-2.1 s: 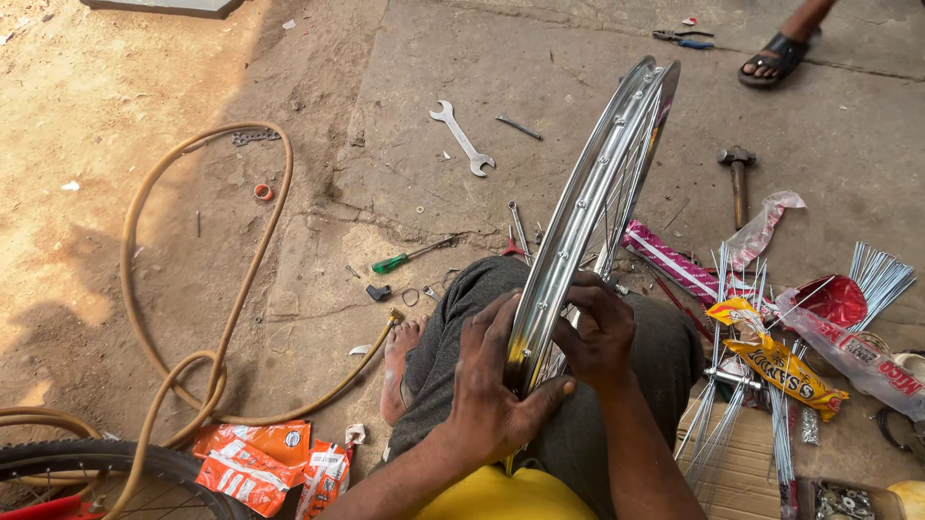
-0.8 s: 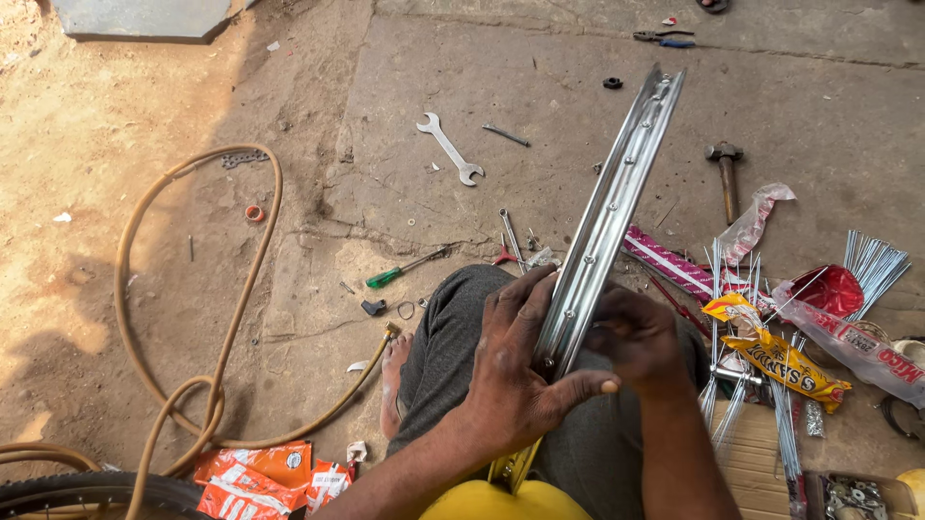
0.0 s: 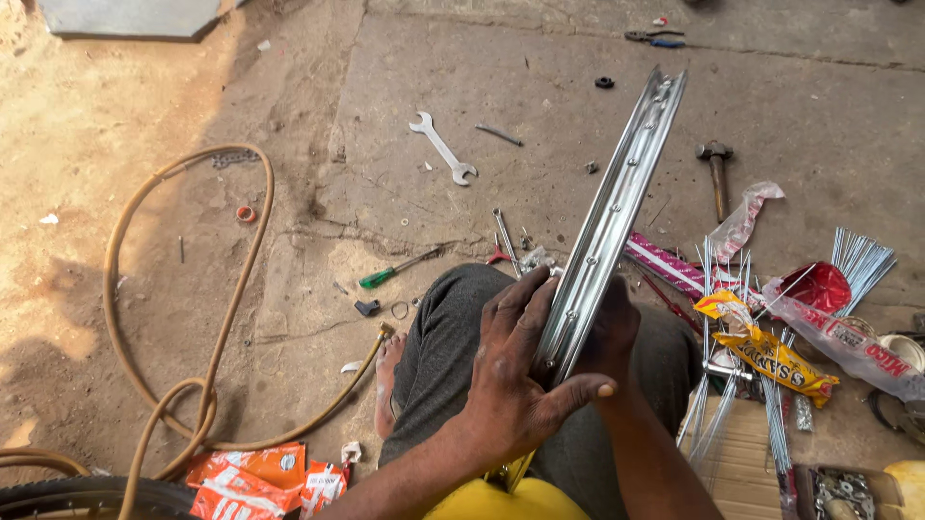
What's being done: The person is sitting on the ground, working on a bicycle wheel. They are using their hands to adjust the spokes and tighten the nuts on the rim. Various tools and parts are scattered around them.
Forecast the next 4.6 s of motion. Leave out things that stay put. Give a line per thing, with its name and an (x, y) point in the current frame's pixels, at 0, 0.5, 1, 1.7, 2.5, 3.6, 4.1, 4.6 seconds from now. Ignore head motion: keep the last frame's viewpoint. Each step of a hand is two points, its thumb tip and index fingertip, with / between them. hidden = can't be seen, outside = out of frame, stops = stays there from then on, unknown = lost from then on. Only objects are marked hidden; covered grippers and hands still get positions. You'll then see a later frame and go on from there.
chrome spoked bicycle wheel: (590, 267) (595, 272) (615, 258) (563, 258) (585, 262) (595, 262) (595, 266) (606, 274)
left hand: (610, 394)/(551, 280) (612, 402)/(557, 286) (602, 396)/(556, 302) (590, 367)/(525, 257) (610, 387)/(547, 276) (626, 388)/(565, 274) (618, 386)/(558, 274) (627, 393)/(570, 283)
right hand: (554, 326)/(569, 297) (585, 320)/(582, 301) (609, 311)/(620, 294) (563, 332)/(560, 275) (564, 314)/(563, 284) (588, 325)/(575, 292) (569, 326)/(571, 291) (584, 296)/(567, 286)

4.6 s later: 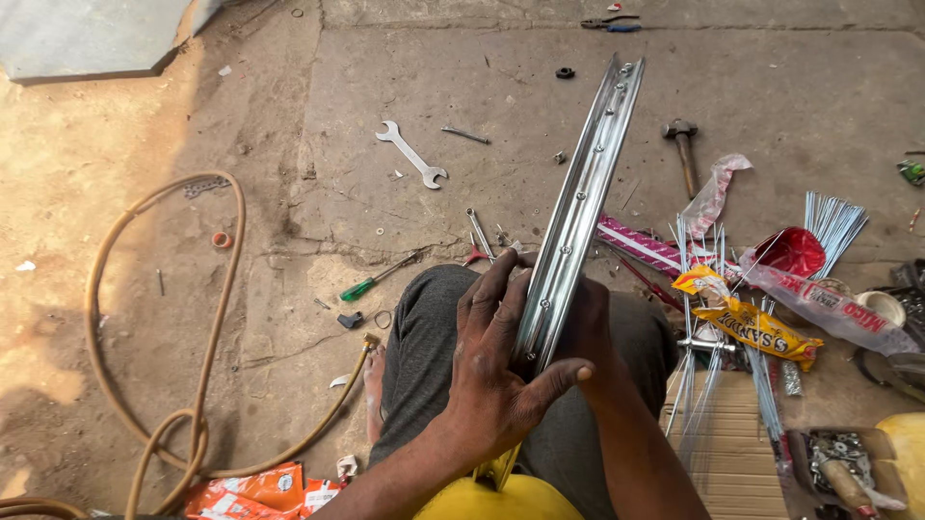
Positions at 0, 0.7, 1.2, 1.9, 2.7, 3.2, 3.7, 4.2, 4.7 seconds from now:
chrome spoked bicycle wheel: (564, 260) (559, 266) (557, 264) (544, 257) (546, 261) (551, 263) (558, 252) (545, 248) (544, 253)
round metal spoke key: hidden hidden hidden (555, 310) (557, 305) (565, 330) hidden hidden hidden
left hand: (588, 373)/(524, 272) (584, 393)/(518, 282) (583, 394)/(519, 282) (575, 381)/(511, 276) (576, 385)/(511, 280) (581, 398)/(515, 284) (560, 405)/(500, 330) (573, 368)/(502, 265) (574, 385)/(504, 272)
right hand: (550, 283)/(534, 275) (540, 309)/(545, 289) (561, 309)/(541, 276) (536, 313)/(535, 290) (527, 308)/(532, 291) (533, 333)/(539, 291) (537, 301)/(544, 296) (549, 287)/(542, 263) (530, 284)/(545, 287)

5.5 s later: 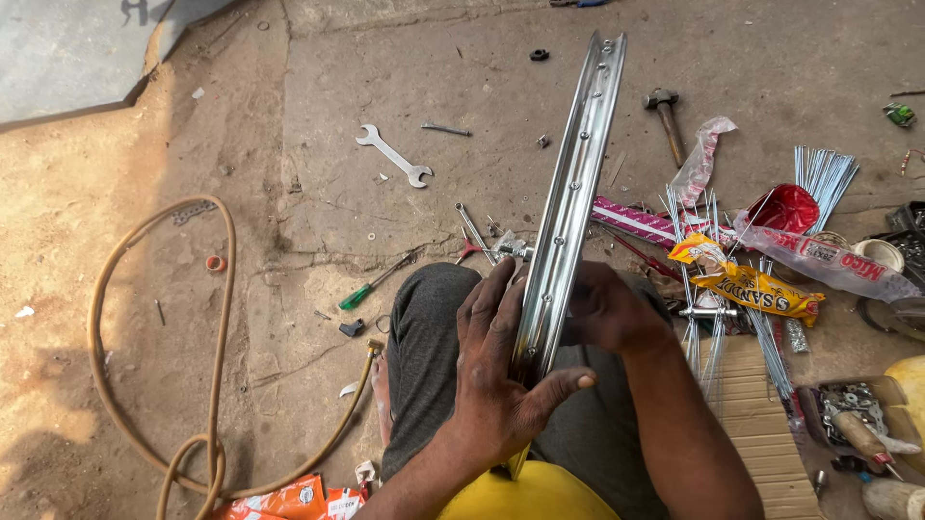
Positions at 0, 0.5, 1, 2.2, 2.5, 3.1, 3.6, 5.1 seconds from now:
chrome spoked bicycle wheel: (558, 248) (554, 247) (555, 248) (541, 258) (546, 263) (544, 255) (540, 254) (545, 246)
left hand: (589, 384)/(520, 279) (589, 385)/(518, 278) (582, 384)/(512, 282) (577, 388)/(507, 285) (577, 386)/(507, 286) (574, 384)/(506, 285) (574, 384)/(504, 286) (562, 379)/(515, 299)
right hand: (560, 321)/(545, 289) (556, 301)/(550, 286) (529, 306)/(526, 284) (531, 299)/(545, 279) (526, 302)/(530, 282) (536, 310)/(545, 298) (551, 320)/(534, 294) (569, 272)/(572, 263)

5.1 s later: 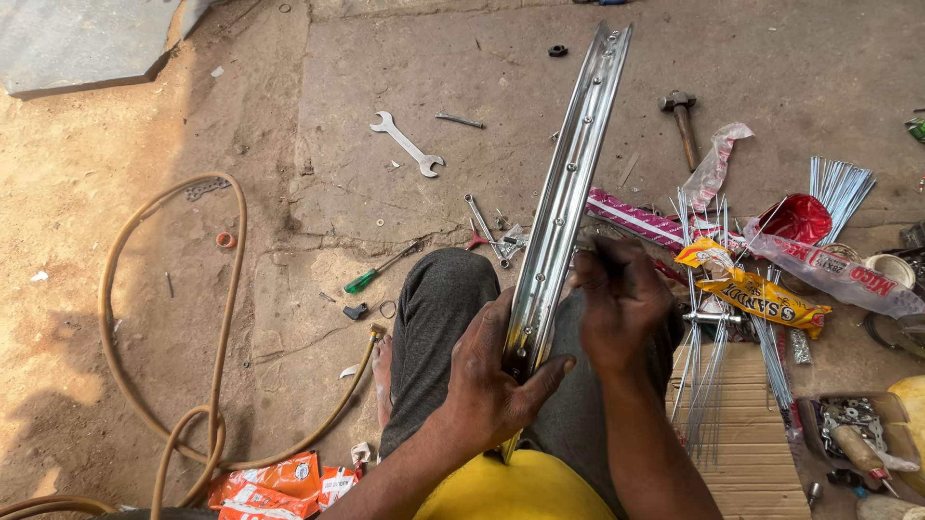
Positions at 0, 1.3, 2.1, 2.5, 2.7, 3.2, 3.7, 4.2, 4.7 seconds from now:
chrome spoked bicycle wheel: (556, 234) (554, 236) (548, 244) (559, 232) (561, 234) (573, 240) (575, 230) (561, 238) (556, 246)
left hand: (565, 367)/(523, 285) (592, 350)/(541, 250) (584, 356)/(527, 247) (590, 357)/(539, 254) (587, 362)/(535, 253) (591, 361)/(541, 253) (597, 357)/(548, 251) (593, 353)/(524, 238) (587, 344)/(530, 237)
right hand: (579, 262)/(582, 253) (530, 307)/(548, 289) (545, 322)/(537, 280) (549, 293)/(560, 281) (545, 322)/(545, 289) (546, 299)/(552, 270) (592, 275)/(605, 263) (575, 261)/(570, 236) (551, 294)/(556, 272)

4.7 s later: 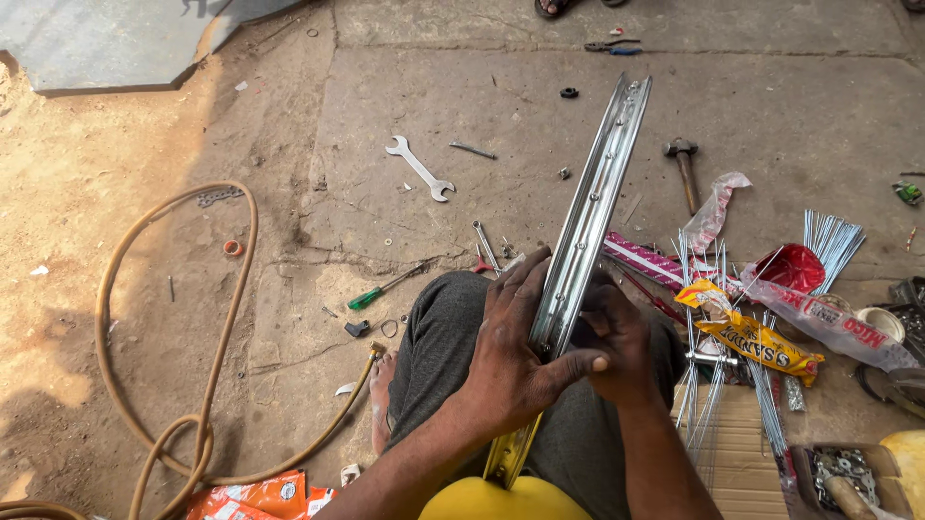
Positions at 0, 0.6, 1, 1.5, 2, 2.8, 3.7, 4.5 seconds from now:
chrome spoked bicycle wheel: (575, 267) (580, 271) (570, 265) (574, 268) (595, 254) (581, 265) (549, 247) (473, 241)
round metal spoke key: hidden hidden hidden hidden (601, 312) hidden hidden (607, 222)
left hand: (604, 365)/(552, 257) (605, 374)/(549, 266) (600, 373)/(541, 265) (601, 369)/(546, 268) (618, 374)/(562, 264) (601, 381)/(551, 279) (533, 356)/(499, 284) (514, 296)/(462, 240)
right hand: (566, 314)/(572, 293) (584, 314)/(565, 292) (575, 302)/(565, 276) (579, 286)/(557, 278) (587, 301)/(592, 273) (553, 309)/(564, 282) (522, 321)/(530, 306) (616, 219)/(608, 217)

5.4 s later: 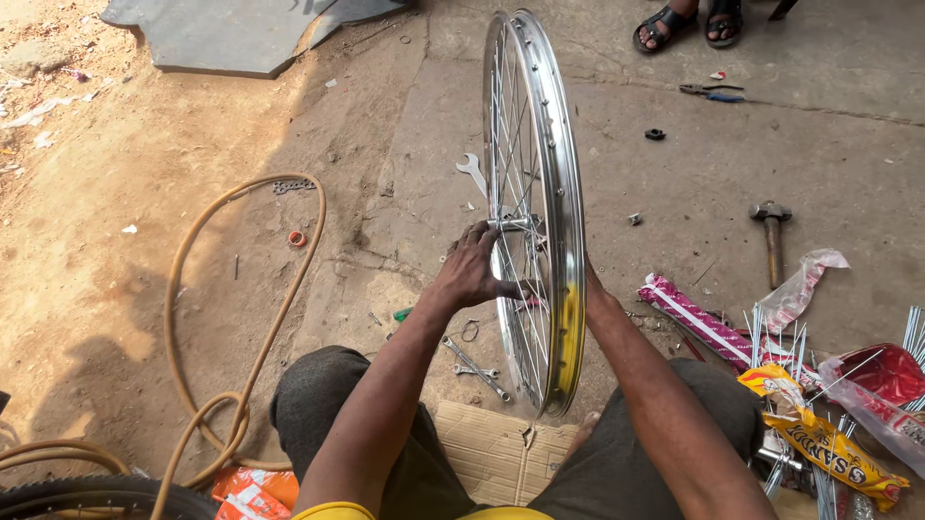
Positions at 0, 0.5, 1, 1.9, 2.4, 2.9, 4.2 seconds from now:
chrome spoked bicycle wheel: (533, 220) (501, 206) (492, 238) (543, 275) (530, 284) (528, 287) (553, 273)
left hand: (526, 302)/(496, 229) (505, 262)/(471, 217) (497, 265)/(478, 219) (489, 242)/(477, 278) (489, 242)/(480, 279) (490, 248)/(480, 283) (535, 400)/(529, 389)
right hand: (534, 272)/(544, 253) (498, 320)/(513, 302) (530, 286)/(540, 245) (551, 242)/(542, 257) (550, 253)/(543, 266) (545, 259)/(545, 281) (580, 245)/(561, 245)

